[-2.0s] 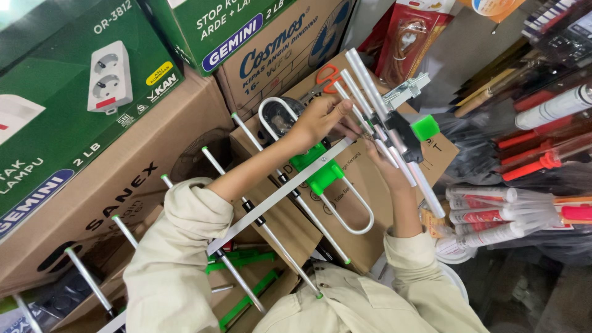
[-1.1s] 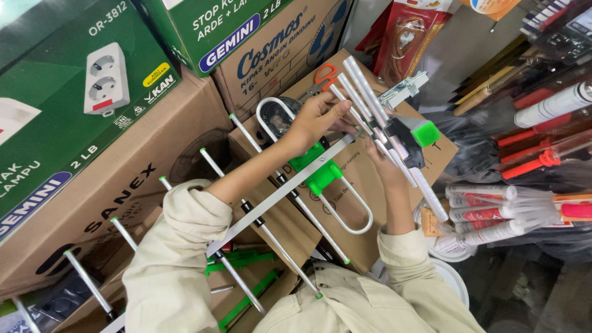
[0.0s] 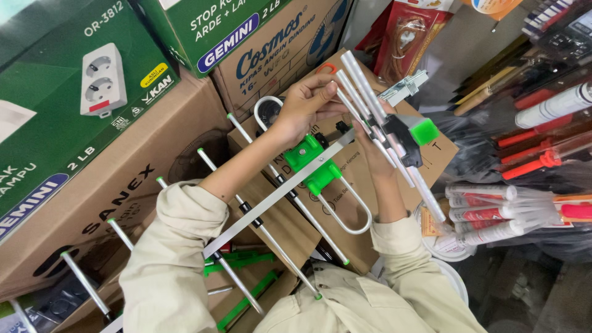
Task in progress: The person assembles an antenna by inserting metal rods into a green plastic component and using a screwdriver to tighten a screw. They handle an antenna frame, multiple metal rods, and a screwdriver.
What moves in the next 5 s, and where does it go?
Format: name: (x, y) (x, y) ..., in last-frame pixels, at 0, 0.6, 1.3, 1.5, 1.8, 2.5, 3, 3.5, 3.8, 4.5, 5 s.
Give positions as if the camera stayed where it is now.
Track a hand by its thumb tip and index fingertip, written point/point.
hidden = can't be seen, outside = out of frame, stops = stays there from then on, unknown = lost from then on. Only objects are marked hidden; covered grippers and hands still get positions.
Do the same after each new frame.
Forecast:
short silver metal rod: (365, 128) (369, 127) (368, 127) (367, 129) (365, 133) (359, 138) (360, 136) (366, 130) (368, 130) (372, 124) (372, 123)
left hand: (332, 84)/(343, 85) (347, 80)/(357, 79) (339, 81)/(352, 79) (343, 81)/(354, 79) (341, 94)/(349, 99) (348, 123)/(355, 107) (347, 125)/(355, 107) (349, 123)/(368, 105) (351, 123)/(365, 103) (361, 121)/(363, 99) (361, 119)/(364, 105)
right hand: (353, 120)/(366, 106) (385, 133)/(368, 123) (373, 140)/(383, 121) (363, 146)/(386, 107) (374, 133)/(390, 106) (365, 130)/(381, 104) (365, 130)/(384, 104) (363, 126)/(386, 109) (362, 138)/(384, 134) (370, 133)/(382, 120) (368, 135)/(375, 128)

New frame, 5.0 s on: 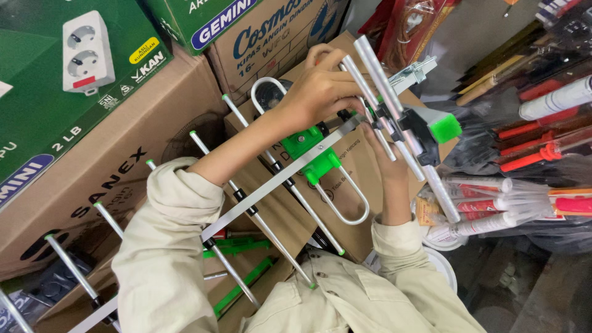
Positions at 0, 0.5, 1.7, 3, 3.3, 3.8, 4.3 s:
left hand: (360, 112)/(364, 97) (360, 113)/(368, 101) (360, 108)/(375, 99) (365, 91)/(373, 61) (364, 92)/(371, 62) (363, 92)/(367, 60) (357, 92)/(354, 47)
right hand: (366, 129)/(373, 122) (364, 123)/(377, 101) (364, 118)/(376, 104) (382, 131)/(395, 126) (386, 130)/(395, 127) (386, 130)/(392, 129) (376, 137)/(395, 123)

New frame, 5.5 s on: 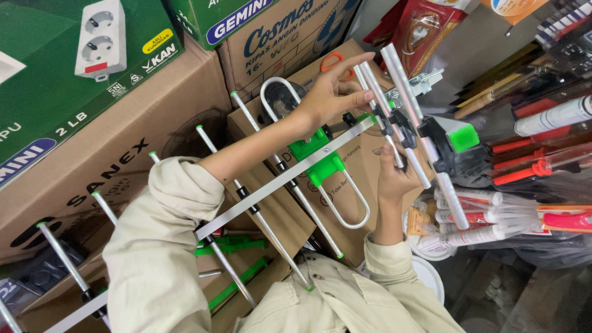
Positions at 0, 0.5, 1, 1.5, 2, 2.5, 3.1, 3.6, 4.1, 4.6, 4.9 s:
left hand: (372, 101)/(371, 55) (372, 109)/(375, 66) (373, 107)/(376, 69) (367, 103)/(367, 67) (367, 96)/(377, 86) (368, 103)/(373, 101) (365, 98)/(371, 98) (363, 96)/(369, 95) (364, 101)/(369, 96) (360, 94)/(361, 92) (360, 94)/(359, 94)
right hand: (388, 142)/(393, 138) (388, 142)/(392, 140) (386, 145)/(385, 144) (378, 147)/(391, 137) (382, 147)/(398, 135) (382, 133)/(393, 131) (377, 133)/(394, 131) (381, 138)/(400, 126) (377, 142)/(389, 127) (381, 142)/(389, 123) (391, 132)/(385, 117)

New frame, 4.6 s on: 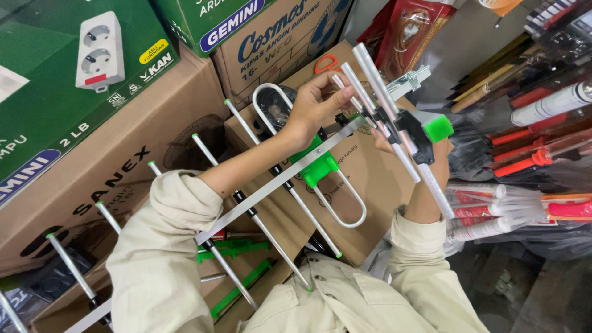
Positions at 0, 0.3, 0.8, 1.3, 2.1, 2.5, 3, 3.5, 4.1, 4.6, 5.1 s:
left hand: (350, 91)/(351, 89) (349, 91)/(348, 91) (351, 92)/(350, 93) (351, 92)/(349, 94) (346, 93)/(346, 94) (347, 87)/(354, 84) (349, 85)/(353, 87) (349, 87)/(352, 90) (350, 88)/(359, 98) (352, 93)/(362, 96) (336, 82)/(342, 68)
right hand: (374, 138)/(382, 118) (384, 127)/(377, 112) (374, 139)/(384, 109) (362, 131)/(367, 101) (355, 130)/(361, 96) (366, 142)/(380, 100) (384, 149)/(393, 149) (382, 144)/(393, 137) (378, 145)/(388, 136) (368, 154)/(378, 145) (376, 150)/(387, 134)

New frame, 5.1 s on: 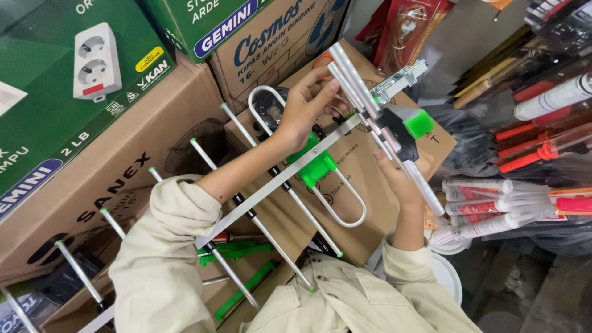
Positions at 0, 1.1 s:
left hand: (333, 84)/(339, 70) (344, 92)/(350, 92)
right hand: (376, 150)/(387, 135) (384, 126)/(383, 103)

